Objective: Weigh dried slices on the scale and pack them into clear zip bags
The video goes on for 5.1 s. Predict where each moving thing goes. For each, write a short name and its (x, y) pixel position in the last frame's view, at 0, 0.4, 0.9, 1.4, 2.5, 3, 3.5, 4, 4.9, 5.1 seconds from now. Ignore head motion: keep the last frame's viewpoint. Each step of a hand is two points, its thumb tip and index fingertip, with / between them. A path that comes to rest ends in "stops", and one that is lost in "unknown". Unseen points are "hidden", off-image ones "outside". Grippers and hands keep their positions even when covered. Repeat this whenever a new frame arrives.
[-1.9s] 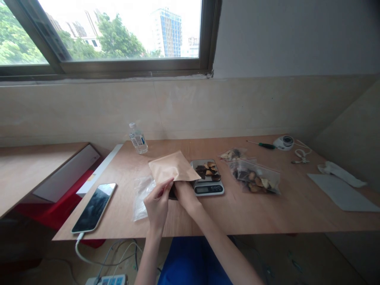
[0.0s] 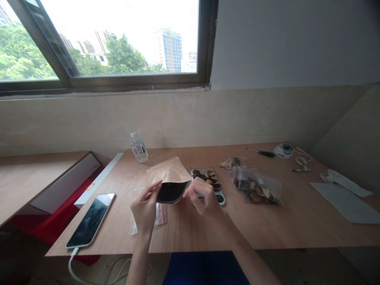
brown kraft paper pouch: (170, 177) (171, 176) (171, 177) (170, 176) (170, 167) (170, 168) (174, 178) stops
left hand: (160, 186)/(159, 181) (166, 189)/(165, 184) (168, 192)/(168, 186) (165, 187)/(163, 182) (165, 178)/(166, 174) (166, 181)/(167, 177) (171, 195)/(172, 189) (171, 195)/(171, 188) (168, 192)/(169, 187) (167, 190)/(166, 184)
right hand: (189, 186)/(185, 196) (168, 191)/(163, 189) (169, 193)/(164, 190) (198, 194)/(197, 193) (228, 211)/(224, 208) (221, 211)/(215, 208) unknown

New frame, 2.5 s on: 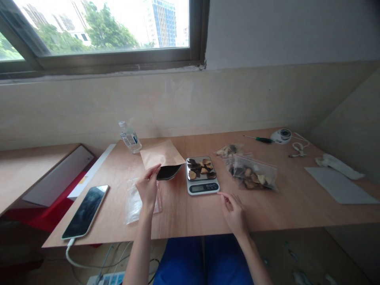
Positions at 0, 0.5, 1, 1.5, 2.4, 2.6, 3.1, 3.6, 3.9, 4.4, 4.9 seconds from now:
brown kraft paper pouch: (163, 158) (163, 158) (168, 168) stops
left hand: (159, 169)/(159, 165) (160, 171)/(161, 168) (164, 186)/(165, 180) (165, 185)/(164, 178) (161, 183)/(162, 178) stops
right hand: (223, 198)/(219, 195) (216, 198)/(210, 196) unknown

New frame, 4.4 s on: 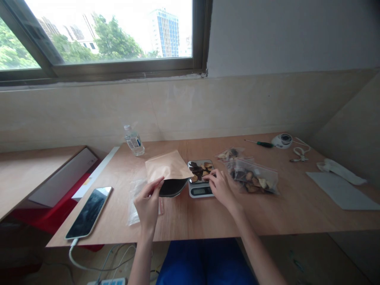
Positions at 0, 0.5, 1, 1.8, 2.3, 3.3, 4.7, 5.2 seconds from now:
brown kraft paper pouch: (169, 169) (169, 169) (168, 169) (164, 158) stops
clear zip bag with red seal: (142, 202) (142, 202) (142, 202) (142, 202) (146, 200) (187, 195) (188, 186) (193, 190)
left hand: (162, 183)/(162, 178) (163, 183)/(163, 178) (162, 183)/(162, 178) (160, 192)/(154, 187) (158, 194)/(155, 197) (169, 195)/(170, 198) (174, 185)/(176, 187) (180, 184)/(182, 185)
right hand: (212, 179)/(203, 179) (217, 181)/(210, 179) (223, 180)/(215, 176) (228, 198)/(220, 195) (212, 207)/(202, 204) (207, 194)/(206, 202) (209, 171)/(207, 170) (211, 162)/(207, 165)

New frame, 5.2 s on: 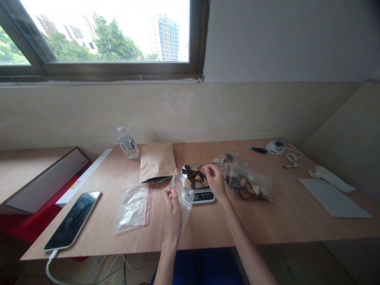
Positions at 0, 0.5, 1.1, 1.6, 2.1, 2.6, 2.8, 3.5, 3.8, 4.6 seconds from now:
clear zip bag with red seal: (182, 201) (176, 198) (180, 201) (176, 202) (178, 203) (171, 201) (170, 202) (173, 202) (179, 202) (173, 203)
dark dried slice: hidden hidden hidden hidden hidden (215, 228) (215, 228) (216, 218) (189, 183) hidden
left hand: (172, 190)/(175, 191) (167, 191)/(170, 193) (171, 192)/(174, 195) (166, 192)/(169, 196) (169, 193)/(172, 197) (162, 195)/(164, 196) (161, 195)/(164, 196) (164, 194)/(167, 198) (171, 197)/(173, 197) (164, 197)/(167, 200)
right hand: (205, 167)/(202, 170) (205, 177)/(205, 170) (209, 178)/(207, 178) (214, 175)/(208, 172) (205, 170)/(201, 166) (192, 176)/(194, 169) (199, 176)/(196, 171) (211, 216)/(207, 217) (184, 181)/(184, 178) (196, 179)/(200, 174)

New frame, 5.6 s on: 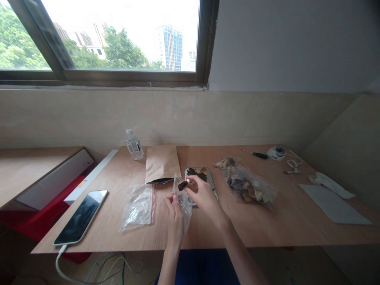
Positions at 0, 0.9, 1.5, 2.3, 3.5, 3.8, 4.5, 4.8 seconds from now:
clear zip bag with red seal: (182, 203) (181, 203) (183, 202) (184, 202) (182, 201) (179, 203) (195, 211) (199, 205)
dark brown dried slice: (191, 171) (191, 171) (191, 171) (191, 171) (184, 179) hidden hidden hidden
left hand: (174, 196)/(177, 199) (170, 196)/(174, 201) (173, 195)/(176, 200) (172, 195)/(176, 199) (169, 195)/(173, 198) (165, 196)/(169, 201) (175, 195)/(173, 190) (185, 198)/(189, 198)
right hand: (186, 189)/(184, 179) (203, 174)/(200, 173) (203, 165)/(200, 166) (200, 179)/(198, 175) (184, 172)/(183, 167) (186, 178)/(183, 173) (208, 199)/(199, 198) (218, 194)/(208, 190)

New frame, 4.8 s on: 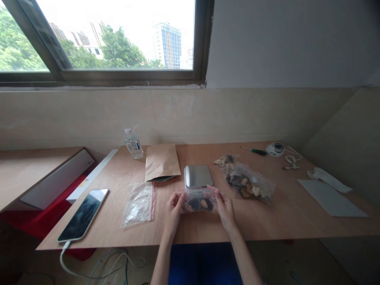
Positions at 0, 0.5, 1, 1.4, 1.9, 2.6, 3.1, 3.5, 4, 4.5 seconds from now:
clear zip bag with red seal: (198, 201) (199, 204) (200, 206) (200, 205) (201, 206) stops
left hand: (184, 195)/(188, 195) (181, 195)/(182, 193) (182, 196)/(182, 195) (181, 196)/(182, 196) (186, 198)/(186, 198) (188, 200)/(189, 198) (188, 202)/(188, 200) (190, 203)/(190, 202) (194, 206)/(195, 206) (195, 204)/(196, 203)
right hand: (216, 190)/(207, 187) (220, 195)/(217, 193) (222, 196)/(220, 195) (224, 195)/(220, 195) (220, 196)/(219, 195) (213, 198)/(211, 196) (209, 200)/(206, 198) (207, 201)/(205, 201) (202, 205)/(199, 203) (203, 202)/(201, 202)

